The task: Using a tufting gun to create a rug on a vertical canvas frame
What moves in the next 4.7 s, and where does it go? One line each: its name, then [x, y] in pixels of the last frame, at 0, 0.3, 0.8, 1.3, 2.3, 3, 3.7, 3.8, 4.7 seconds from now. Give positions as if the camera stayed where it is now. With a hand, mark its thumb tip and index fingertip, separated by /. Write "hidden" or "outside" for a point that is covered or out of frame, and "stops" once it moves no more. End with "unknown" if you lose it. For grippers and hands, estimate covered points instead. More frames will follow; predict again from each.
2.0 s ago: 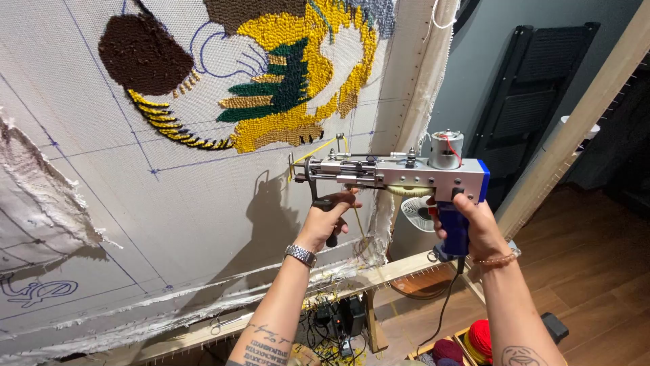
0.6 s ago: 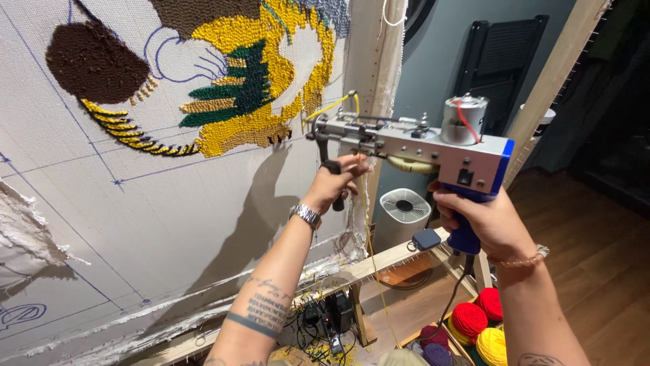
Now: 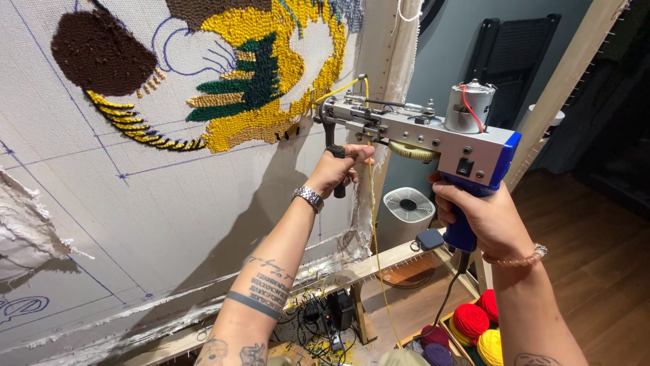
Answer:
silver and blue tufting gun: [432, 142] [428, 140] [405, 145] [406, 135] [439, 129] [444, 149] [420, 149] [412, 148] [391, 149]
left hand: [373, 152]/[369, 149] [369, 150]/[367, 147] [357, 140]/[351, 137] [357, 131]/[353, 126] [370, 147]/[376, 138] [381, 167]/[381, 163] [367, 165]/[367, 161] [363, 160]/[363, 156] [343, 145]/[344, 138]
right hand: [432, 191]/[433, 186] [424, 188]/[427, 185] [393, 188]/[393, 189] [397, 177]/[396, 179] [442, 175]/[441, 172] [442, 199]/[441, 196] [418, 197]/[415, 190] [409, 195]/[409, 191] [376, 193]/[376, 196]

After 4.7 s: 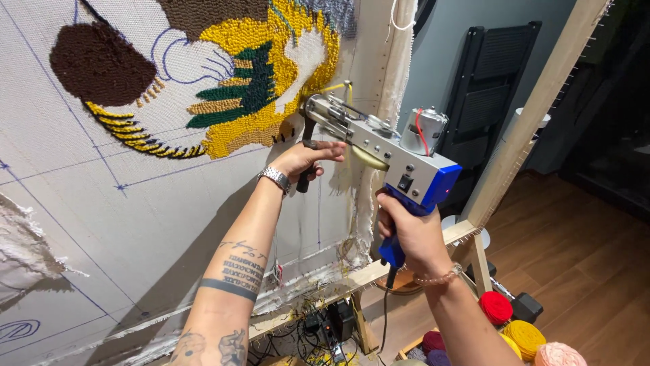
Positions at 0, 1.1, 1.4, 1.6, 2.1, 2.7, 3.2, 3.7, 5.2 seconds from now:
silver and blue tufting gun: [391, 155] [424, 156] [438, 163] [447, 171] [465, 184] [466, 186] [460, 188] [460, 190] [457, 178]
left hand: [342, 151]/[342, 145] [362, 152]/[367, 145] [370, 162]/[375, 151] [372, 160]/[370, 153] [306, 120]/[306, 118] [317, 115]/[315, 114] [322, 120]/[311, 102] [315, 111]/[311, 113] [363, 177]/[350, 165]
right hand: [379, 198]/[379, 201] [411, 194]/[415, 205] [431, 200]/[441, 222] [443, 209]/[453, 235] [456, 229]/[466, 238] [459, 232]/[465, 232] [454, 233]/[463, 218] [455, 236]/[464, 221] [452, 221]/[457, 226]

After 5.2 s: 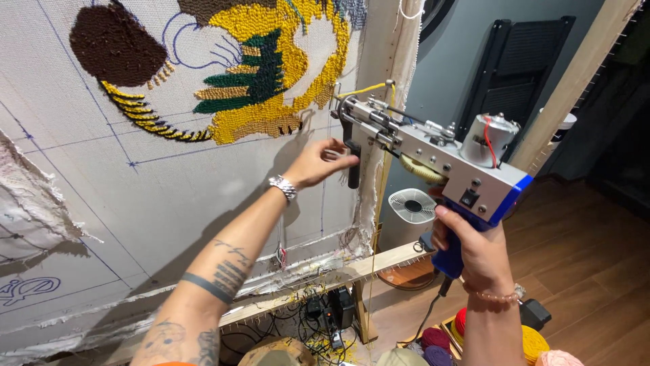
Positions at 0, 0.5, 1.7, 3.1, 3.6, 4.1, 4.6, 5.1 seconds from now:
silver and blue tufting gun: [445, 166] [432, 147] [421, 159] [390, 156] [390, 141] [398, 137] [452, 154] [454, 136]
left hand: [357, 162]/[348, 150] [374, 154]/[371, 151] [363, 171]/[361, 170] [354, 150]/[350, 141] [352, 140]/[349, 130] [356, 134]/[353, 123] [380, 149]/[391, 147] [372, 153]/[380, 143]
right hand: [436, 209]/[441, 214] [424, 189]/[429, 200] [410, 203]/[414, 209] [374, 193]/[370, 195] [374, 183]/[372, 190] [378, 176]/[378, 176] [444, 196]/[443, 195] [490, 176]/[460, 164]

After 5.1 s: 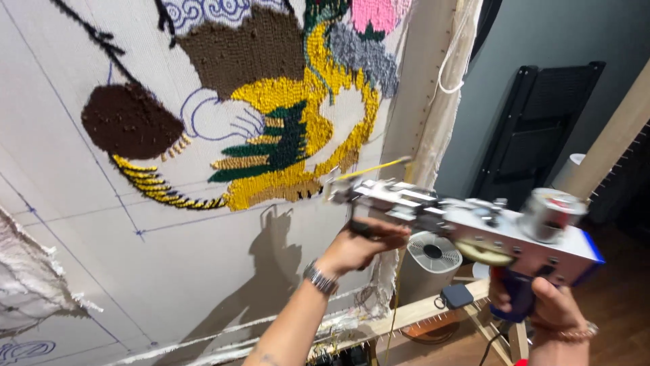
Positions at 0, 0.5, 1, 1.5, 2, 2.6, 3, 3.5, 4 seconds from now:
silver and blue tufting gun: [493, 232] [308, 237] [260, 274] [280, 244] [401, 257] [521, 248] [550, 281] [565, 280] [478, 232]
left hand: [397, 244]/[406, 232] [254, 257]/[263, 269] [188, 281]/[189, 294] [217, 271]/[211, 291] [309, 256]/[307, 269] [407, 280]/[411, 274] [432, 280]/[424, 295] [429, 286]/[414, 269] [385, 225]/[385, 227]
right hand: [538, 284]/[498, 257] [425, 98]/[358, 124] [407, 88]/[359, 108] [320, 269]/[333, 246] [439, 308]/[437, 264] [623, 331]/[605, 284] outside outside [506, 308]/[524, 310]

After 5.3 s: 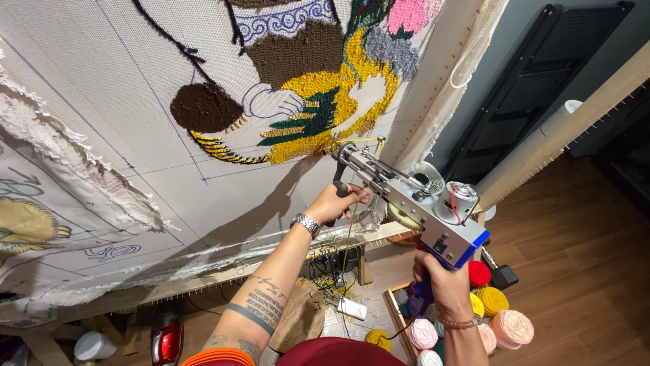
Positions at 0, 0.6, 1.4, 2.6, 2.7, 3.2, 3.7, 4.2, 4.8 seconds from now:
silver and blue tufting gun: [421, 208] [415, 204] [384, 193] [392, 181] [393, 183] [422, 204] [442, 212] [422, 212] [390, 192]
left hand: [363, 194]/[370, 197] [363, 191]/[362, 200] [350, 179]/[349, 174] [353, 161]/[344, 161] [355, 162]/[347, 161] [374, 184]/[377, 187] [388, 188]/[390, 188] [376, 195]/[376, 196] [356, 177]/[351, 173]
right hand: [417, 252]/[427, 251] [414, 247]/[420, 247] [378, 234]/[378, 241] [383, 223]/[382, 235] [385, 225]/[386, 238] [418, 245]/[421, 243] [436, 253]/[445, 264] [418, 252]/[426, 254] [385, 232]/[385, 243]

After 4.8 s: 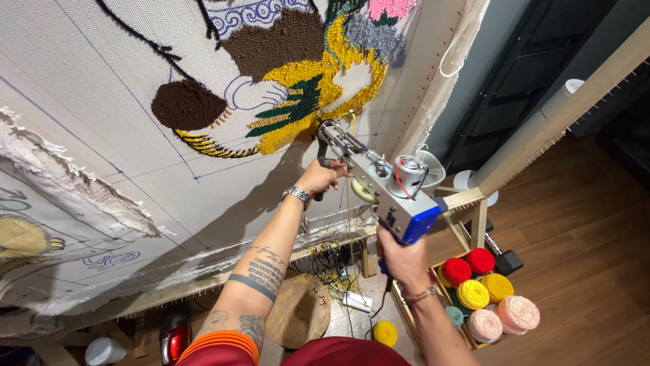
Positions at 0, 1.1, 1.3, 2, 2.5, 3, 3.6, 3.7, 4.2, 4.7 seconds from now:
silver and blue tufting gun: [383, 185] [386, 171] [388, 173] [428, 196] [438, 207] [427, 210] [414, 200] [413, 199] [379, 185] [382, 185]
left hand: [348, 171]/[344, 167] [348, 151]/[349, 148] [350, 152]/[349, 149] [378, 182]/[377, 179] [383, 175]/[386, 176] [371, 187]/[377, 189] [362, 197]/[361, 200] [360, 196]/[360, 199] [349, 174]/[344, 168] [345, 167]/[336, 153]
right hand: [378, 227]/[378, 238] [380, 215]/[377, 227] [382, 216]/[379, 231] [425, 240]/[431, 244] [437, 250]/[440, 250] [427, 250]/[432, 253] [414, 241]/[420, 241] [413, 239]/[419, 236] [381, 228]/[389, 223] [376, 230]/[371, 222]

